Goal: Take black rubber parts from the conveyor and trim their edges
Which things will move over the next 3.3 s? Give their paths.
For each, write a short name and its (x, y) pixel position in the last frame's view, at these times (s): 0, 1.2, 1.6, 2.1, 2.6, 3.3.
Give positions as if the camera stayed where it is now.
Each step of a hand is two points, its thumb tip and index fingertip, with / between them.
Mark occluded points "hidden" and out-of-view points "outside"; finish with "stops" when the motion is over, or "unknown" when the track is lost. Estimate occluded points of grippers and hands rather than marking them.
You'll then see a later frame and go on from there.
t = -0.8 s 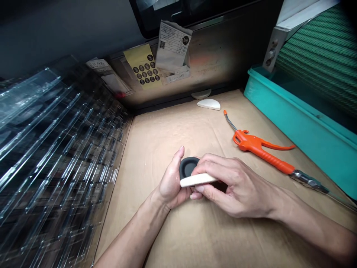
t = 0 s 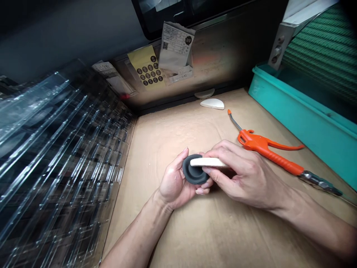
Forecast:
black oval rubber part: (195, 170) (187, 159) (193, 162) stops
white half-moon pad: (208, 162) (220, 165) stops
left hand: (189, 149)/(206, 164) (176, 148)/(193, 146) (180, 148)/(200, 149) (181, 149)/(200, 148) (179, 150)/(197, 149) (182, 152)/(199, 150)
right hand: (212, 168)/(203, 161) (188, 209)/(169, 191) (186, 209)/(169, 190) (188, 208)/(171, 194) (190, 209)/(171, 200) (194, 209)/(171, 198)

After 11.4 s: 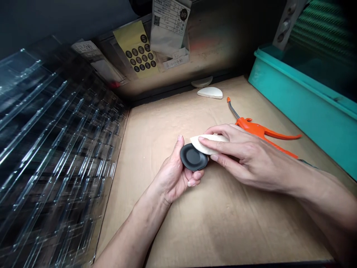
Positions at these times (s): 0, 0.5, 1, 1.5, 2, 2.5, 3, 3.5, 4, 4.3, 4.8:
black oval rubber part: (194, 157) (196, 157) (196, 156) (193, 160) (176, 143) (175, 142) (173, 142) (184, 149) (190, 154) stops
white half-moon pad: (209, 144) (212, 144) (208, 145) (201, 152) (205, 154) (206, 154) (207, 155) (206, 142) (210, 145) (206, 149) (208, 154)
left hand: (183, 138)/(205, 151) (181, 136)/(204, 151) (181, 136)/(208, 148) (181, 136)/(209, 148) (158, 133)/(181, 137) (157, 133)/(180, 136) (157, 133)/(177, 136) (171, 136)/(193, 144) (179, 136)/(202, 150) (179, 137)/(205, 149) (180, 137)/(205, 149)
right hand: (216, 154)/(194, 145) (216, 153)/(197, 147) (210, 157)/(195, 149) (210, 162)/(197, 164) (206, 161)/(197, 148) (204, 163)/(200, 146) (216, 148)/(218, 129) (210, 151)/(199, 136) (212, 155)/(199, 149) (213, 158)/(199, 156) (216, 164)/(204, 164)

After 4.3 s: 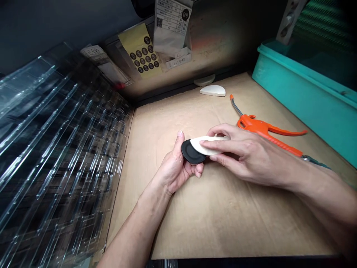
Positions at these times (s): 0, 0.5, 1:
white half-moon pad: (208, 145) (211, 150) (213, 152)
right hand: (215, 154)/(201, 152) (218, 159)/(206, 160) (219, 162)/(207, 162)

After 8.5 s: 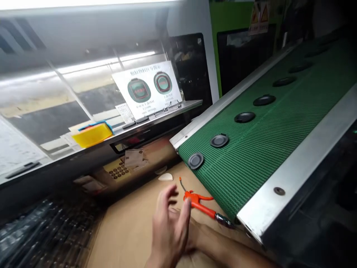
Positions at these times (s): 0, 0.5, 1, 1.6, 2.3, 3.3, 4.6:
white half-moon pad: (176, 233) (165, 238) (175, 223) (177, 230) (171, 237) (171, 242) (172, 238)
black oval rubber part: (196, 160) (163, 178) (136, 229) (147, 234) (149, 236) (149, 237) (146, 230)
left hand: (187, 201)/(175, 185) (158, 172)/(163, 167) (130, 222)/(146, 219) (137, 223)/(156, 224) (139, 222)/(160, 227) (139, 222)/(156, 233) (138, 226)/(149, 218)
right hand: (158, 254)/(155, 227) (160, 258)/(162, 231) (162, 234)/(159, 223) (155, 242)/(153, 221) (157, 241)/(152, 225) (157, 244)/(149, 237) (158, 241)/(151, 229)

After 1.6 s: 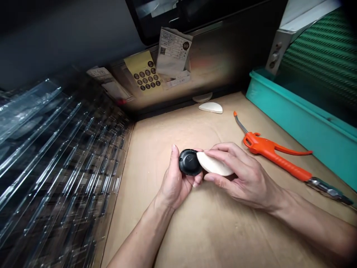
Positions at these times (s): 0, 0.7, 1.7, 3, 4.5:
white half-moon pad: (214, 164) (205, 167) (205, 171) (209, 170) (210, 174)
left hand: (175, 145)/(202, 154) (179, 146)/(205, 159) (176, 146)/(200, 163) (184, 151)/(192, 146) (182, 153)/(198, 154)
right hand: (207, 176)/(205, 151) (208, 175)/(203, 156) (210, 180)/(199, 169) (215, 178)/(204, 161) (210, 181)/(205, 172)

